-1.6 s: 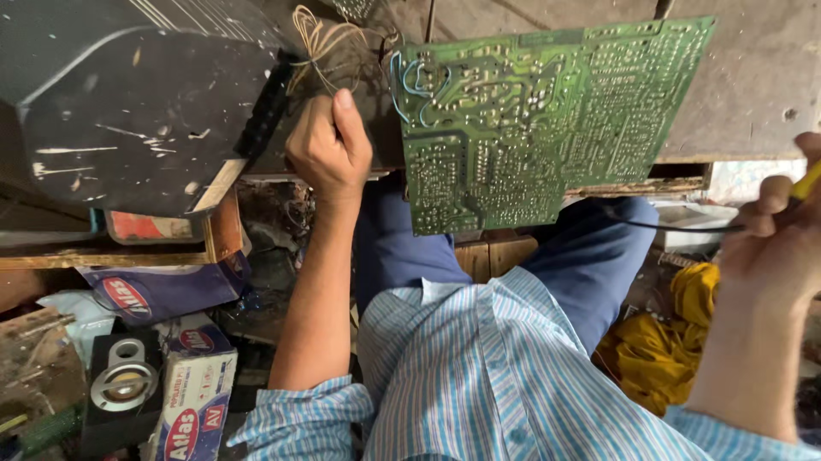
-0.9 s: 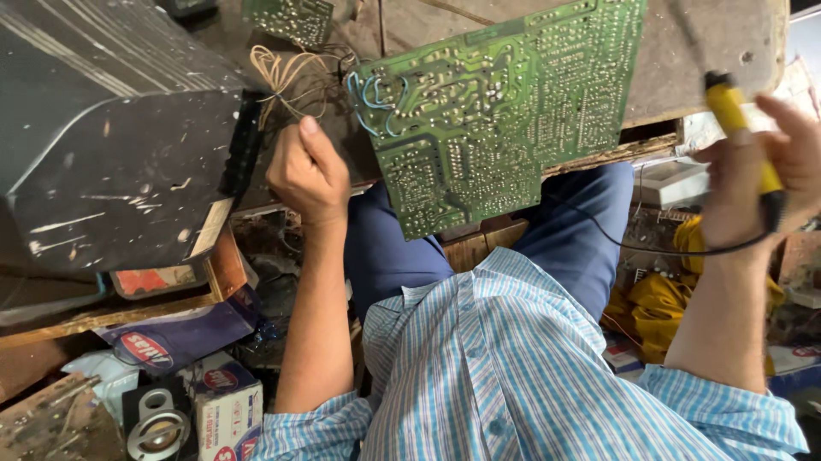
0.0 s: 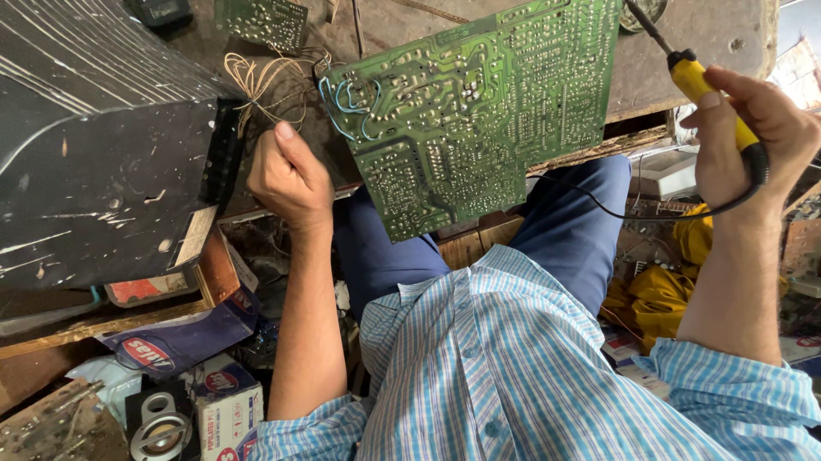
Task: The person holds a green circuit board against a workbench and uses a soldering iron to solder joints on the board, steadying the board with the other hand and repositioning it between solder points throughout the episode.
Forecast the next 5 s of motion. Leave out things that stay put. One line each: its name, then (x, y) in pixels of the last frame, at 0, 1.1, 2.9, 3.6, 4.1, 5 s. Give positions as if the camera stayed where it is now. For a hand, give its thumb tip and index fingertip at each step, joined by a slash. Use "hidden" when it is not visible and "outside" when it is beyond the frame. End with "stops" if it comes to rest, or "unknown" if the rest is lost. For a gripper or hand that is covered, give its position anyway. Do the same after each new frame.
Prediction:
yellow soldering iron: (693, 79) (557, 223) (496, 221) (506, 222) (499, 216) (482, 221)
thin blue wire: (336, 124) hidden hidden (387, 90) (387, 89) (393, 86)
left hand: (281, 124)/(292, 151) (392, 71)/(363, 82) (350, 49)/(336, 63) (385, 123)/(371, 123) (378, 116)/(371, 116) (383, 116)/(377, 114)
right hand: (718, 93)/(712, 79) (564, 244)/(563, 237) (509, 241)/(517, 216) (519, 244)/(526, 219) (512, 239)/(519, 215) (495, 247)/(490, 229)

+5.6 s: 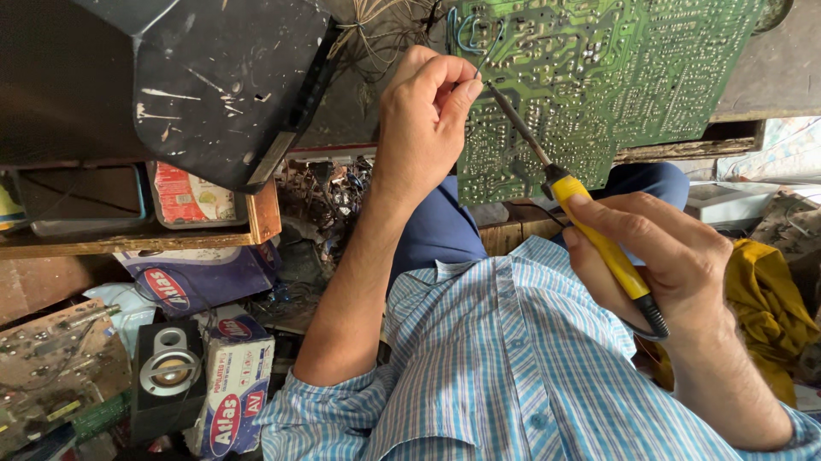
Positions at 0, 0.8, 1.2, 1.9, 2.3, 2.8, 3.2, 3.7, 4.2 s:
yellow soldering iron: (567, 192) (560, 184) (595, 178) hidden hidden hidden outside (651, 16) (636, 20)
small round flux tin: (772, 13) (772, 13) (772, 13) (772, 13) (775, 23) (779, 36) (782, 46) (552, 75) (540, 80)
thin blue wire: (494, 46) (490, 45) (489, 43) (477, 35) (486, 30) (486, 32) (489, 35) (492, 38) (492, 41)
left hand: (477, 79)/(469, 77) (474, 78)/(466, 76) (472, 74)/(465, 72) (461, 60)/(457, 45) (484, 73)/(489, 54) (494, 66)/(495, 54) (493, 72)/(491, 58) (499, 78)/(502, 63) (500, 82)/(503, 65)
right hand: (575, 226)/(578, 200) (571, 224)/(575, 193) (618, 205)/(629, 179) outside/(779, 234) outside unknown

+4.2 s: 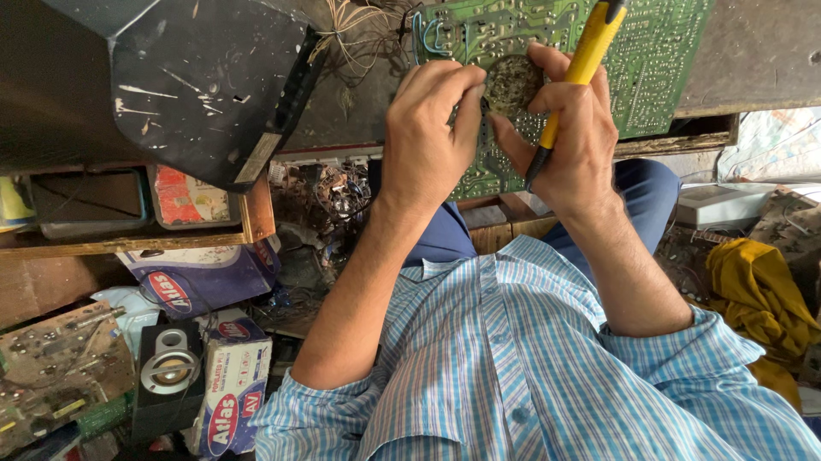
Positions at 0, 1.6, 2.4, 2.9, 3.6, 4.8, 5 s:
yellow soldering iron: (600, 28) hidden (810, 154) (801, 156) outside (805, 163) (672, 197)
small round flux tin: (512, 85) (744, 65) stops
thin blue wire: (466, 49) (449, 58) (447, 58) (447, 57) (450, 58) (459, 55) (459, 54)
left hand: (475, 87)/(477, 71) (454, 96)/(450, 87) (452, 99)/(450, 89) (451, 98)/(450, 88) (454, 98)/(450, 89) (462, 98)/(461, 85) (449, 94)/(453, 83)
right hand: (496, 118)/(542, 98) outside outside outside outside (796, 198)/(774, 187) (723, 227)/(729, 201)

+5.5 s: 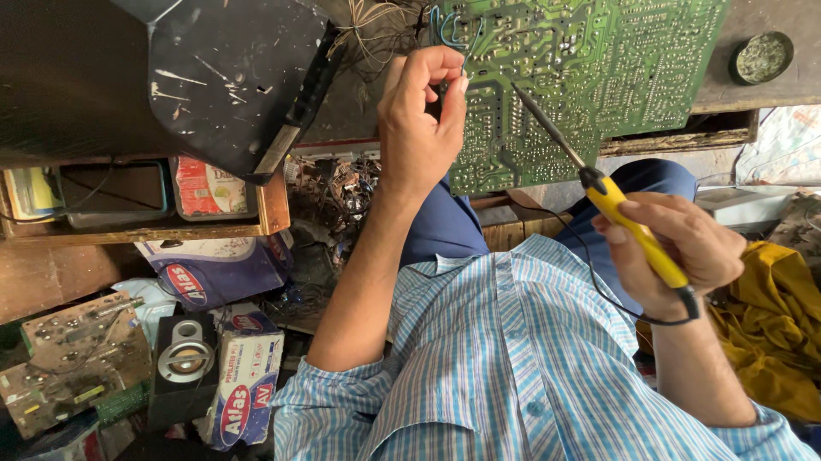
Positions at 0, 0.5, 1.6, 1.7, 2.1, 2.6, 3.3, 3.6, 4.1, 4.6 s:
yellow soldering iron: (605, 196) (566, 178) (550, 175) (548, 176) (541, 178) (543, 176) (552, 172) (547, 177) (542, 175) (615, 180)
right hand: (620, 214)/(631, 203) (573, 196)/(586, 182) (560, 201)/(566, 184) (551, 204)/(559, 185) (542, 205)/(545, 191) (549, 207)/(552, 191) (565, 199)/(573, 182) (549, 204)/(556, 190) (545, 201)/(550, 186) (624, 204)/(639, 192)

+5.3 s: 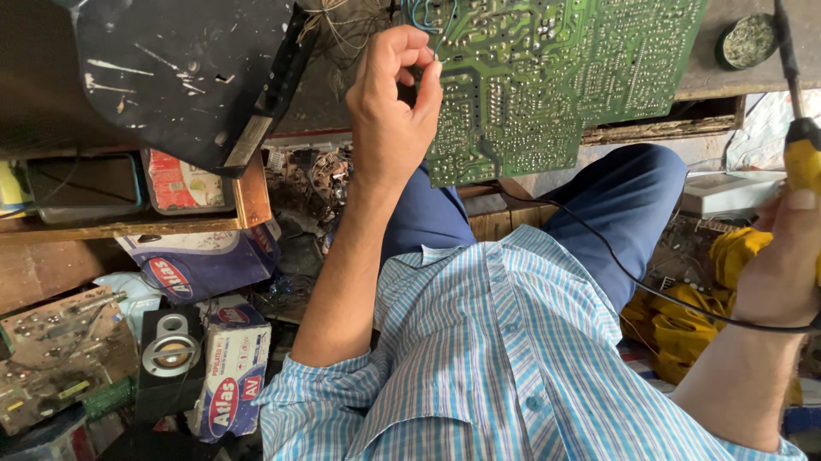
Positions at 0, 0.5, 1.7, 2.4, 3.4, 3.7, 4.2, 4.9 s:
yellow soldering iron: (804, 160) hidden (793, 155) (629, 187) (635, 173) (634, 160) (626, 160) (610, 172)
left hand: (434, 62)/(418, 37) (411, 57)/(383, 32) (310, 81)/(333, 112) (362, 38)/(360, 62) (382, 65)/(367, 93) (435, 86)/(379, 35) (418, 110)/(396, 65) (480, 102)/(427, 8)
right hand: (802, 207)/(771, 203) (815, 196)/(795, 201) (806, 183)/(814, 177) (643, 206)/(657, 203) (655, 193)/(655, 188) (658, 180)/(663, 168) (645, 181)/(648, 166) (623, 188)/(640, 180)

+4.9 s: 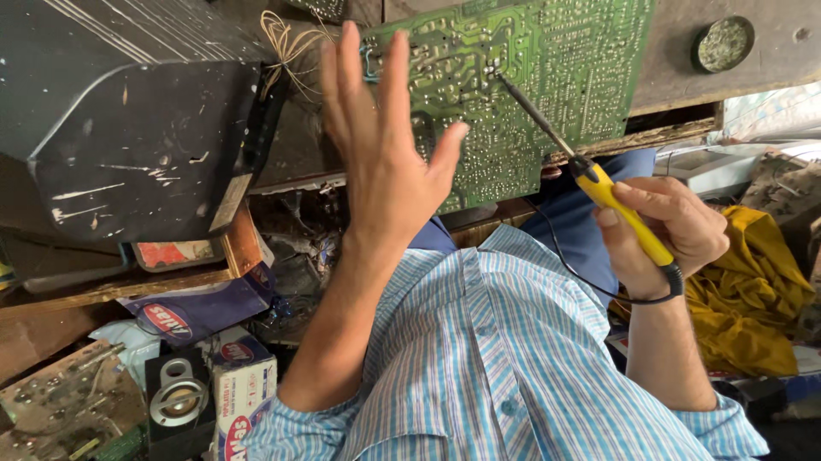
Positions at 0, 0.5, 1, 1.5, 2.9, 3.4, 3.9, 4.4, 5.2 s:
yellow soldering iron: (595, 183) (596, 173) (582, 182) (589, 174) (764, 122) (631, 186) (589, 177) (593, 173) (600, 164)
green circuit board: (508, 95) (502, 94) (500, 94) (500, 92) (486, 93) (498, 93) stops
left hand: (459, 127)/(397, 47) (476, 116)/(415, 19) (476, 116)/(414, 21) (477, 113)/(414, 22) (463, 118)/(403, 22) (475, 111)/(409, 19) (477, 111)/(412, 18) (486, 111)/(412, 16) (485, 118)/(417, 1)
right hand: (610, 199)/(626, 189) (619, 192)/(624, 181) (599, 204)/(609, 186) (615, 191)/(612, 175) (767, 146)/(771, 147) (657, 208)/(666, 192) (610, 197)/(613, 191) (613, 192)/(615, 184) (626, 185)/(628, 172)

